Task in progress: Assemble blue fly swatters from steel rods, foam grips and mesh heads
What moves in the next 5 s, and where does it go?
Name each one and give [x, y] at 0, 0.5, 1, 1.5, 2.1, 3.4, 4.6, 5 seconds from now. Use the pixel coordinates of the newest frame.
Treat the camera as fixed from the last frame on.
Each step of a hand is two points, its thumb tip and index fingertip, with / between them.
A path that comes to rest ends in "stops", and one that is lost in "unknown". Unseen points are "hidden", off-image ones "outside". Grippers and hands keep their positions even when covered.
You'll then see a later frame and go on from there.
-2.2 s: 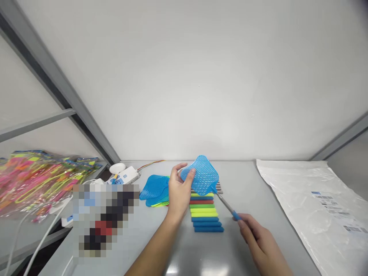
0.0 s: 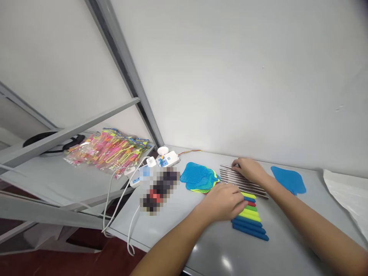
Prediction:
telescopic steel rod: [239, 169] [255, 152] [337, 234] outside [341, 258] [296, 261] [213, 210] [203, 214]
blue foam grip: [251, 233] [251, 233] [251, 232] [252, 243] [251, 244] [259, 252] [203, 217] [199, 220]
left hand: [247, 204]/[238, 204] [248, 212]/[240, 210] [242, 244]/[238, 244] [243, 249]/[244, 237] [245, 246]/[245, 242] [272, 260]/[270, 257] [192, 188]/[204, 200] [191, 189]/[203, 200]
right hand: [234, 166]/[234, 168] [255, 154]/[255, 151] [341, 227]/[333, 225] outside outside [281, 237]/[281, 263] [211, 185]/[209, 204] [195, 193]/[197, 213]

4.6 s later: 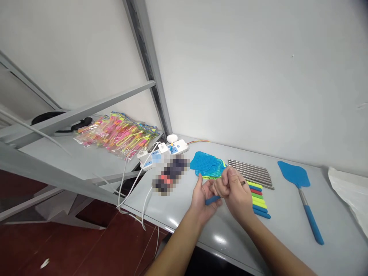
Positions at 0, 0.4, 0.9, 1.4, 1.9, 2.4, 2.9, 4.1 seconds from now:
telescopic steel rod: [231, 189] [221, 193] [245, 184] [213, 176] [210, 179] [210, 178] [231, 190] [233, 189]
blue foam grip: [213, 200] [208, 203] [235, 197] [211, 206] [210, 210] [209, 210] [221, 205] hidden
blue mesh swatter head: [206, 163] [206, 163] [206, 163] [206, 163] [200, 161] [213, 144] [255, 165] [254, 164]
left hand: [203, 174]/[215, 185] [201, 174]/[213, 184] [236, 190]/[238, 207] [216, 185]/[219, 193] [213, 188]/[215, 198] [213, 188]/[216, 198] [230, 200]/[229, 214] [233, 198]/[228, 213]
right hand: [230, 168]/[226, 185] [214, 174]/[213, 192] [245, 162]/[238, 175] [219, 166]/[220, 168] [196, 171]/[199, 150] [214, 137]/[212, 142] [270, 165]/[258, 171] [264, 162]/[251, 164]

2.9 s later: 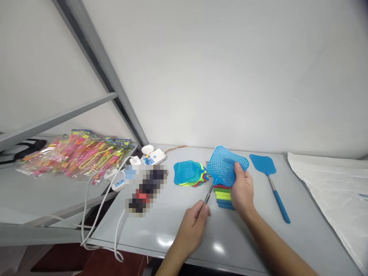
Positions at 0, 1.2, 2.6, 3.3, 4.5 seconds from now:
telescopic steel rod: [208, 195] [208, 194] [267, 208] [268, 225] [270, 197]
blue mesh swatter head: [227, 166] [224, 165] [309, 172] outside outside
left hand: [207, 206]/[209, 219] [208, 203]/[206, 220] [257, 228]/[248, 248] [234, 263]/outside unknown
right hand: [236, 163]/[229, 170] [229, 163]/[221, 165] [285, 182]/[281, 190] [313, 177]/[298, 186] [271, 189]/[262, 196]

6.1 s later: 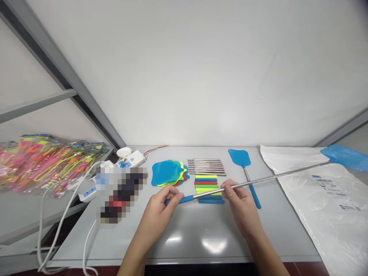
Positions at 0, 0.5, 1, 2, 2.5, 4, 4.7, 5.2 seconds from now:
blue fly swatter: [246, 173] [246, 173] [246, 173] [246, 173] [246, 173] [245, 167] [253, 172] [253, 170]
telescopic steel rod: [259, 181] [251, 191] [222, 193] [211, 193] [230, 174] [237, 170] [241, 171] [237, 170]
blue foam grip: [181, 200] [160, 206] [157, 206] [194, 205] [231, 191] [245, 192] [241, 186] [243, 185]
blue mesh swatter head: [348, 158] [348, 169] [299, 178] [250, 173] [235, 143] [227, 154] [241, 155] [234, 153]
left hand: [181, 195]/[178, 203] [167, 196]/[161, 208] [157, 196]/[152, 207] [192, 202]/[195, 208] [229, 196]/[231, 195] [244, 207]/[248, 211] [237, 204]/[245, 204] [246, 203]/[245, 202]
right hand: [227, 188]/[222, 190] [267, 178]/[252, 180] [280, 171]/[263, 166] [259, 173]/[251, 166] [237, 191]/[231, 188] [248, 178]/[249, 180] [250, 183]/[248, 182] [250, 181]/[248, 180]

